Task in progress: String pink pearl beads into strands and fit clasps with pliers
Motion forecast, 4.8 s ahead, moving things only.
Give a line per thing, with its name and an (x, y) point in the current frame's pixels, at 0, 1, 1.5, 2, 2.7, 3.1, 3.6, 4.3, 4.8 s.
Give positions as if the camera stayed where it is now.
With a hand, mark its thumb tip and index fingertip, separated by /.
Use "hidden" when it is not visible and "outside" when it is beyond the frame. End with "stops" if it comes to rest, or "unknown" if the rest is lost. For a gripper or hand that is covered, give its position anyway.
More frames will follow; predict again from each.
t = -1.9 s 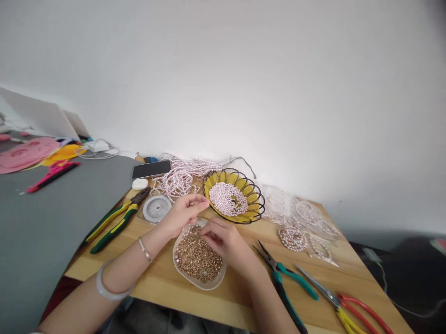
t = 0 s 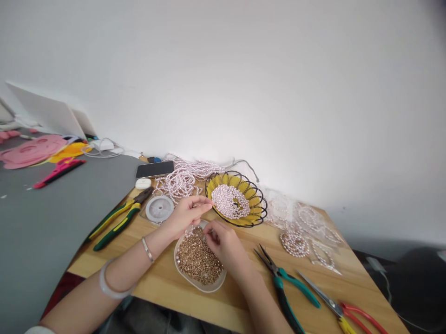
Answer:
pink pearl bead strand: (190, 231) (189, 231) (190, 232) (189, 231) (190, 231) (189, 231) (190, 232) (201, 218) (200, 218)
left hand: (216, 205)/(213, 205) (216, 206)/(213, 205) (215, 206)/(213, 205) (215, 205)/(212, 205) (216, 205)/(213, 205) (216, 206)/(213, 205) (215, 210)/(216, 208) (221, 225)/(221, 225) (218, 225)/(221, 223)
right hand: (199, 235)/(200, 228) (199, 237)/(199, 234) (198, 236)/(197, 232) (196, 237)/(197, 229) (202, 232)/(203, 231) (208, 233)/(201, 236) (223, 223)/(225, 223) (229, 224)/(233, 224) (223, 226)/(228, 225)

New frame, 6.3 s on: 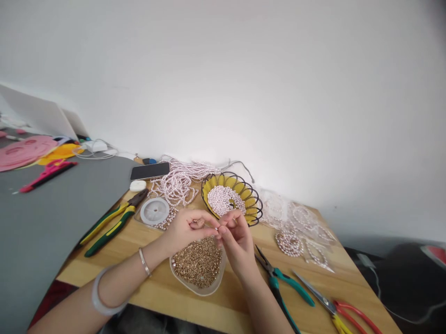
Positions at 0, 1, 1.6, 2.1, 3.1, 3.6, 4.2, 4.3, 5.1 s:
pink pearl bead strand: (195, 224) hidden (196, 229) (195, 225) (191, 242) (190, 246) (189, 251) stops
left hand: (217, 231)/(218, 229) (225, 249)/(228, 248) (223, 237)/(223, 236) (221, 233)/(222, 232) (208, 209)/(197, 217) (219, 220)/(208, 226) (222, 233)/(216, 237) (222, 235)/(217, 238) (221, 240)/(215, 241)
right hand: (220, 225)/(225, 224) (224, 243)/(221, 225) (223, 234)/(224, 223) (225, 231)/(223, 222) (202, 233)/(206, 234) (211, 227)/(216, 232) (213, 235)/(215, 231) (214, 237)/(215, 233) (214, 242)/(216, 239)

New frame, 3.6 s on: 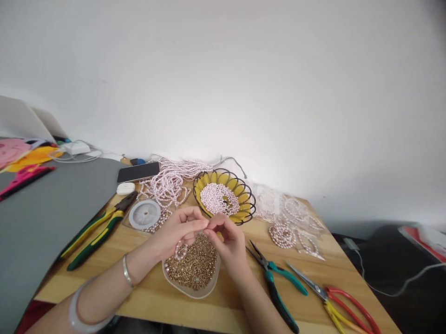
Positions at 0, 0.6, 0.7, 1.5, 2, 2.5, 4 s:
pink pearl bead strand: (181, 250) (180, 256) (180, 257) (181, 258) (182, 254) (183, 250) (189, 226)
left hand: (211, 221)/(200, 227) (215, 234)/(209, 238) (214, 236)/(210, 239) (213, 242)/(208, 242) (210, 218)/(209, 226) (203, 210)/(201, 214) (207, 232)/(202, 234)
right hand: (204, 228)/(209, 233) (206, 237)/(207, 233) (206, 239)/(207, 235) (207, 244)/(207, 242) (218, 230)/(217, 234) (208, 227)/(209, 225) (207, 223)/(201, 219)

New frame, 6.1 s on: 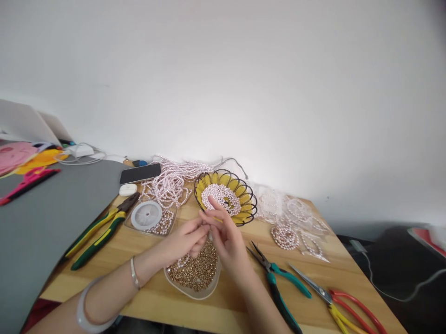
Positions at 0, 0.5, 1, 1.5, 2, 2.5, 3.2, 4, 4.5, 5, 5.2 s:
pink pearl bead strand: (183, 260) (179, 248) (178, 240) (177, 240) (178, 242) (178, 242) (190, 223) stops
left hand: (214, 225)/(210, 232) (205, 209)/(199, 219) (195, 196)/(188, 210) (199, 201)/(192, 207) (202, 204)/(197, 208) (201, 205)/(198, 209) (210, 222)/(209, 225) (210, 225)/(213, 225) (211, 230)/(211, 230) (211, 232)/(209, 230) (212, 234)/(208, 230)
right hand: (212, 226)/(201, 214) (227, 217)/(220, 213) (195, 240)/(195, 243) (199, 240)/(197, 243) (185, 248)/(185, 253) (198, 240)/(199, 247) (209, 225)/(211, 231) (217, 221)/(215, 224) (223, 228)/(219, 228) (218, 233)/(213, 235) (218, 233)/(213, 235)

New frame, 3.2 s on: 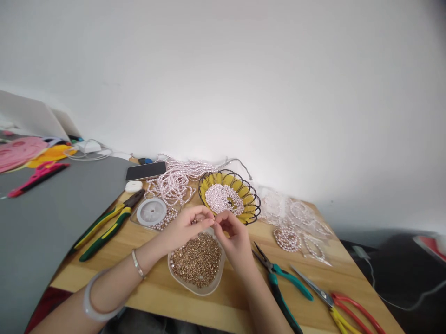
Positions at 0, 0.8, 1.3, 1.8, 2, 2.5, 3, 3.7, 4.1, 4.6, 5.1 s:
pink pearl bead strand: (194, 221) (193, 222) (194, 223) (193, 222) (193, 222) (193, 223) (194, 226) hidden hidden (187, 243) (190, 245)
small gold clasp fitting: (215, 221) (220, 221) (218, 224) (217, 227) (216, 227) (216, 227) (217, 230) hidden hidden (214, 220) (211, 222)
left hand: (215, 221)/(214, 224) (214, 223)/(217, 224) (216, 228)/(216, 228) (216, 229)/(213, 228) (216, 232)/(213, 228) (216, 233)/(212, 230) (216, 231)/(214, 230) (213, 225)/(213, 228) (211, 227)/(214, 229) (208, 209)/(212, 216) (209, 207)/(205, 214)
right hand: (213, 223)/(215, 229) (222, 220)/(220, 222) (228, 226)/(225, 226) (222, 231)/(218, 233) (222, 231)/(219, 232) (221, 232)/(217, 233) (214, 228)/(211, 229) (216, 224)/(210, 220) (213, 225)/(210, 222) (220, 220)/(218, 217) (214, 224)/(214, 222)

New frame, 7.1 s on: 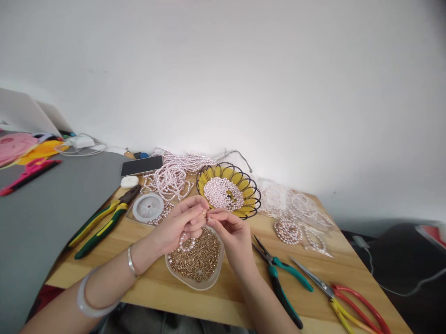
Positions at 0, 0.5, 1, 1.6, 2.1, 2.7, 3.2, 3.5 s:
pink pearl bead strand: (187, 242) (187, 242) (187, 242) (188, 242) (188, 242) (187, 241) (188, 218) hidden
left hand: (206, 205)/(206, 211) (205, 205)/(204, 210) (205, 206)/(205, 211) (206, 206)/(204, 211) (207, 206)/(205, 212) (207, 207)/(206, 213) (207, 214)/(211, 214) (210, 218)/(214, 216)
right hand: (207, 221)/(207, 219) (208, 220)/(208, 220) (208, 220)/(208, 220) (207, 221)/(208, 220) (208, 221)/(208, 220) (206, 222)/(207, 220) (213, 215)/(210, 215) (212, 215)/(204, 218)

